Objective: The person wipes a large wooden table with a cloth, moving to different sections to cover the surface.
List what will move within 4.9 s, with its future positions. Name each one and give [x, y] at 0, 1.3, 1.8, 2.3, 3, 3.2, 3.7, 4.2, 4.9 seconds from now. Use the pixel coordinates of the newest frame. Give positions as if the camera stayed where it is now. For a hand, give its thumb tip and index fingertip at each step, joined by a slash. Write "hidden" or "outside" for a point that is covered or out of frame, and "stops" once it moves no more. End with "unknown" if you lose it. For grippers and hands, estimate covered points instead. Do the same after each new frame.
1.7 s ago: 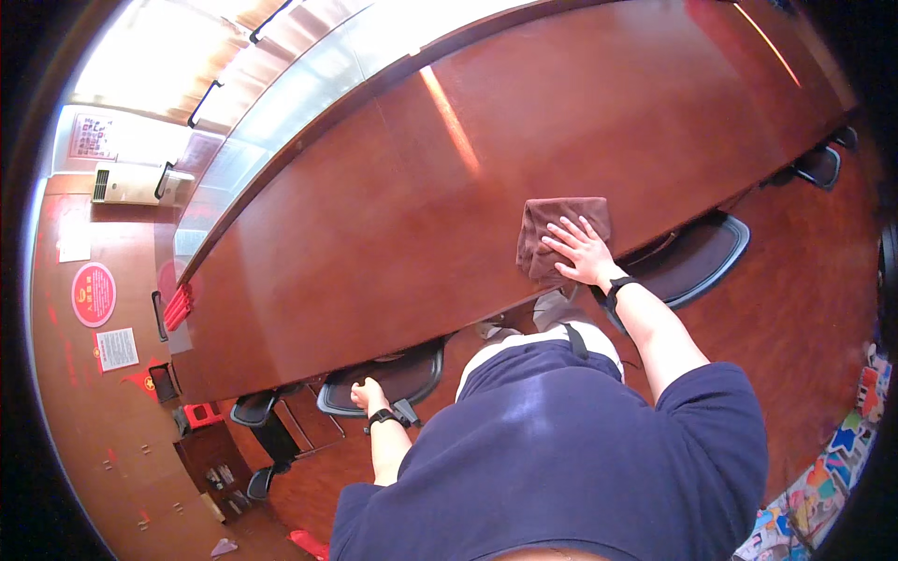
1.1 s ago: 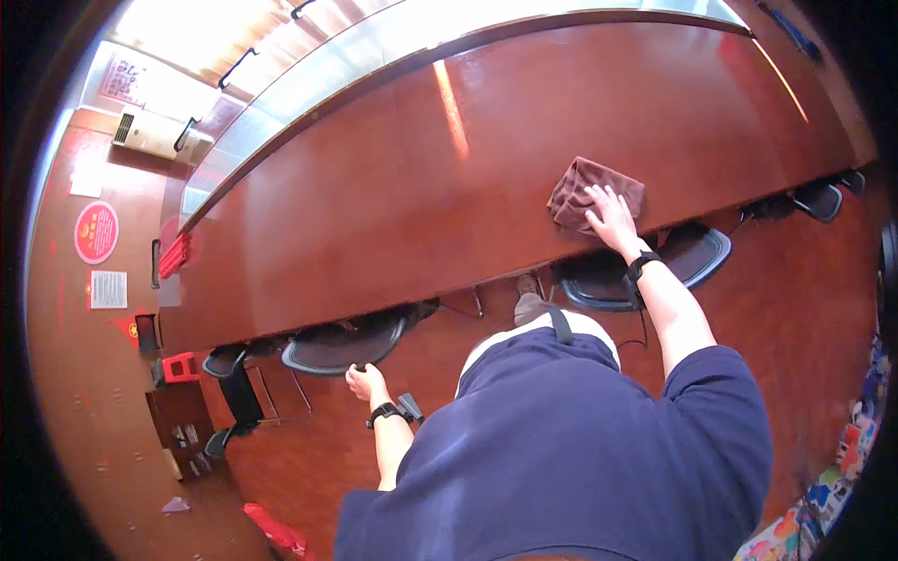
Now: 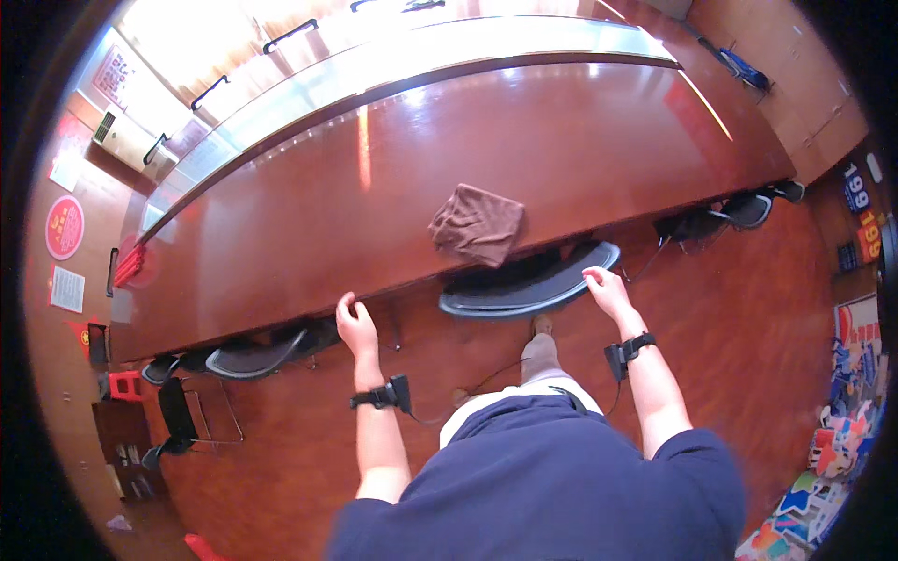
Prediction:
folded brown cloth: [477, 224] [459, 202] [455, 176] [437, 132] [479, 122] [540, 127] [561, 137] [516, 199] [612, 229]
left hand: [356, 302]/[351, 295] [460, 205]/[434, 202] [458, 171]/[432, 170] [443, 128]/[421, 122] [489, 118]/[470, 108] [556, 126]/[540, 111] [571, 137]/[553, 121] [516, 199]/[491, 188] [626, 227]/[600, 216]
right hand: [587, 278]/[585, 272] [595, 202]/[599, 181] [613, 215]/[617, 194] [618, 220]/[622, 199] [617, 220]/[620, 199] [616, 220]/[620, 199] [612, 216]/[617, 195] [602, 210]/[606, 191] [704, 272]/[698, 270]

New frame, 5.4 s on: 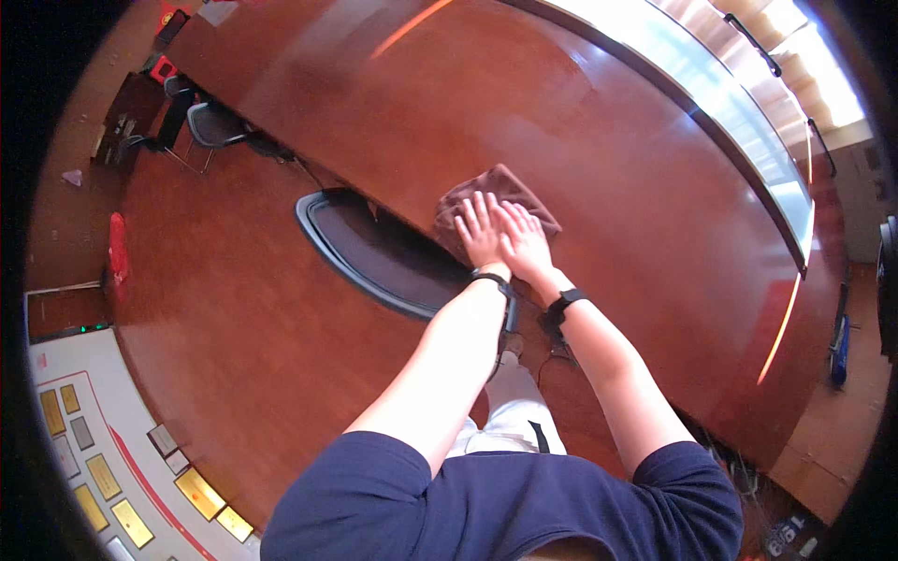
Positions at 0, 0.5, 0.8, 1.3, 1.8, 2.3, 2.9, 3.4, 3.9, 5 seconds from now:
folded brown cloth: [495, 213] [491, 198] [492, 182] [502, 164] [560, 264] [567, 276] [578, 223] [583, 261] [587, 302] [610, 152]
left hand: [500, 222]/[489, 194] [496, 201]/[474, 183] [500, 183]/[474, 171] [504, 175]/[500, 148] [569, 287]/[569, 246] [419, 214]/[404, 215] [420, 332]/[434, 337] [425, 377]/[441, 382] [421, 360]/[434, 363] [397, 379]/[407, 391]
right hand: [503, 237]/[501, 209] [504, 211]/[491, 187] [507, 190]/[491, 171] [510, 186]/[513, 164] [572, 294]/[573, 272] [545, 280]/[563, 249] [558, 222]/[569, 194] unknown

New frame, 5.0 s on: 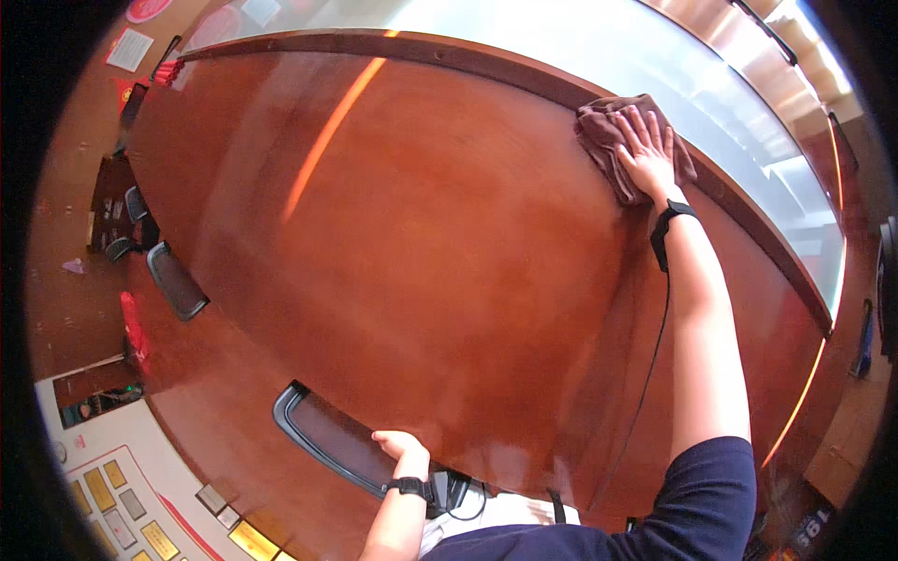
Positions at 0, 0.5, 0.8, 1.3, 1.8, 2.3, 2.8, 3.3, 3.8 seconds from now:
folded brown cloth: [631, 146] [587, 104] [536, 73] [468, 34] [571, 111] [567, 91] [573, 82] [575, 114] [582, 159]
left hand: [370, 433]/[385, 437] [398, 489]/[385, 480] [377, 477]/[388, 469] [332, 444]/[348, 438] [321, 312]/[331, 315] [322, 132]/[341, 148] [370, 102]/[364, 118] [346, 95]/[363, 114] [313, 133]/[342, 153]
right hand: [617, 144]/[619, 113] [573, 104]/[572, 68] [491, 49]/[486, 16] [444, 25]/[430, 1] [546, 126]/[553, 89] [537, 104]/[551, 67] [544, 96]/[556, 59] [550, 131]/[560, 93] [554, 161]/[586, 130]

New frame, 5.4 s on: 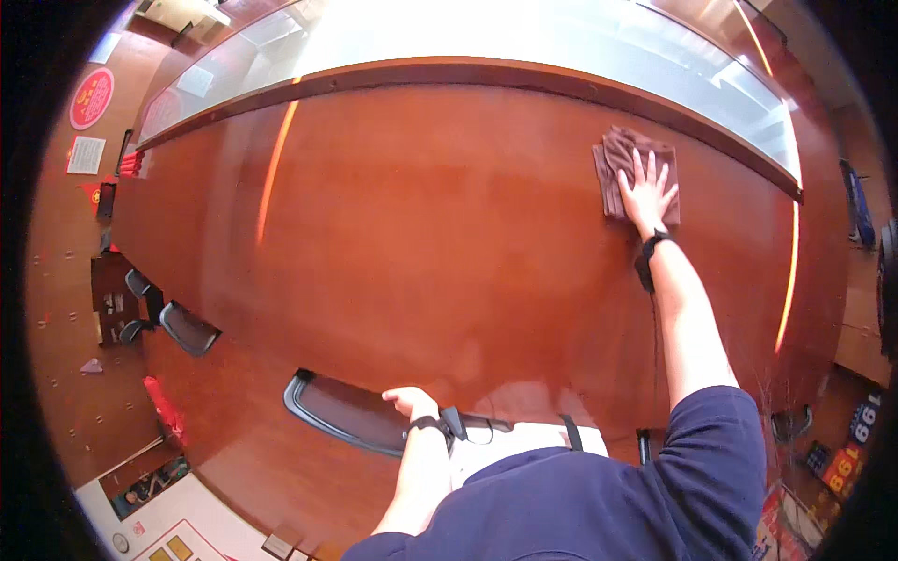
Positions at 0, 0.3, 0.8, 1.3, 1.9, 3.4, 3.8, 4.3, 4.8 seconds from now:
folded brown cloth: [637, 177] [647, 312] [604, 376] [604, 277] [564, 81] [603, 319] [603, 329] [588, 386] [595, 365]
left hand: [384, 391]/[408, 392] [388, 361]/[412, 358] [394, 346]/[416, 336] [382, 373]/[403, 368] [377, 396]/[398, 400] [198, 273]/[173, 269] [154, 284]/[130, 259] [336, 319]/[328, 283] [439, 383]/[438, 380]
right hand: [625, 173]/[642, 149] [631, 299]/[656, 279] [583, 359]/[611, 341] [577, 268]/[598, 236] [536, 84]/[550, 57] [587, 309]/[601, 281] [589, 315]/[604, 289] [518, 236]/[497, 192] [566, 340]/[582, 312]

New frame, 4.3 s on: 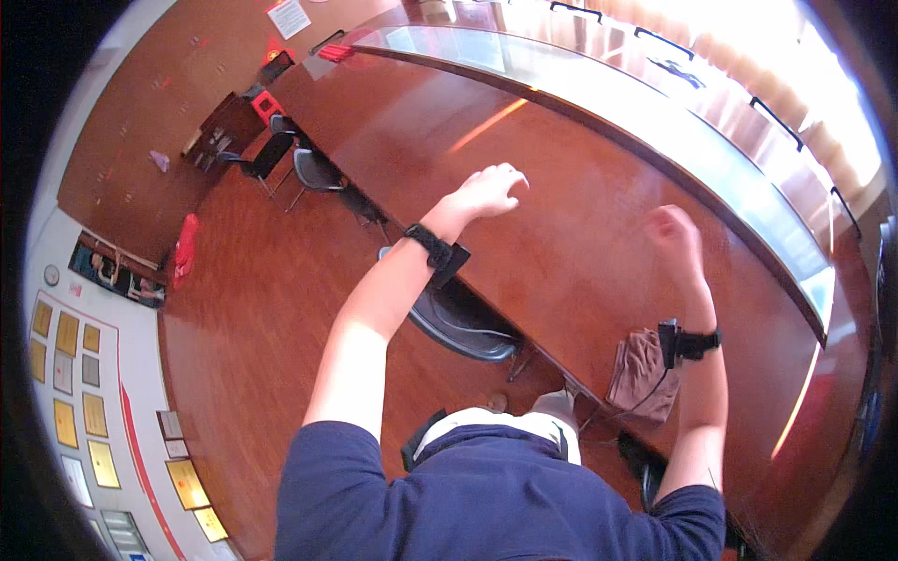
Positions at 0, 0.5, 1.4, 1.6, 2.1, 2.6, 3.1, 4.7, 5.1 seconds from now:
folded brown cloth: [644, 374] [647, 374] [656, 356] [659, 361] [656, 357] [697, 396] [587, 496] hidden [726, 353]
left hand: [512, 223]/[519, 202] [510, 346]/[507, 347] [369, 360]/[365, 345] [327, 390]/[323, 376] [308, 409]/[304, 395] [390, 363]/[384, 349] [414, 337]/[406, 325] [355, 355]/[347, 365] [355, 355]/[343, 363]
right hand: [653, 237]/[652, 210] [621, 368]/[644, 348] [635, 348]/[661, 328] [641, 339]/[670, 321] [646, 329]/[671, 316] [673, 379]/[702, 365] [572, 470]/[603, 468] unknown

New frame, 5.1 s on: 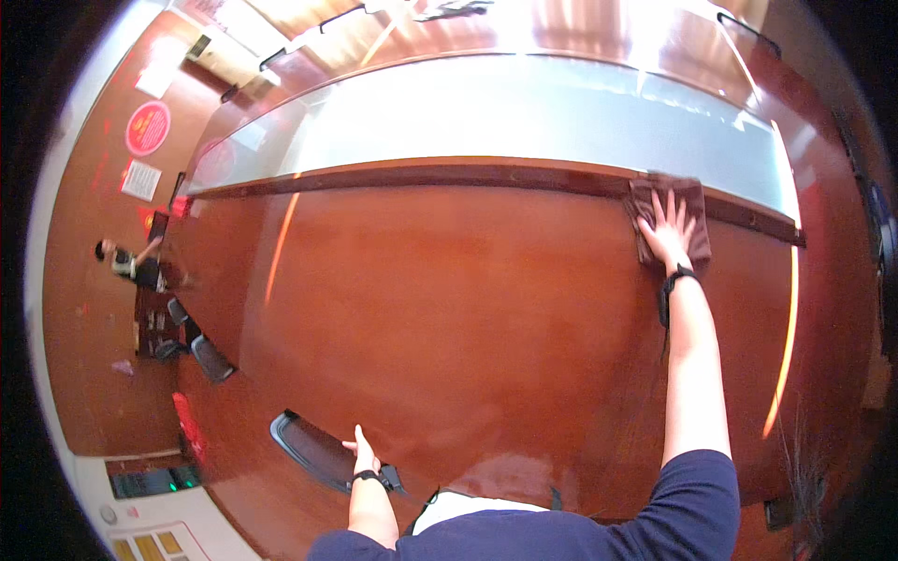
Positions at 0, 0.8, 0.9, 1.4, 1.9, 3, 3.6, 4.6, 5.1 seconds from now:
folded brown cloth: [669, 219] [601, 425] [596, 425] [593, 427] [611, 436] [738, 441] [691, 448] [772, 449] [800, 284]
left hand: [350, 431]/[349, 442] [375, 389]/[361, 397] [393, 400]/[366, 394] [526, 454]/[518, 429] [636, 459]/[613, 424] [606, 487]/[594, 478] [586, 538]/[560, 543] [628, 514]/[584, 525] [619, 530]/[576, 550]
right hand: [635, 219]/[650, 190] [563, 440]/[580, 414] [561, 453]/[578, 430] [634, 530]/[635, 521] [687, 559]/[688, 552] [721, 464]/[732, 437] [674, 473]/[677, 450] [756, 463]/[768, 437] [791, 285]/[801, 257]

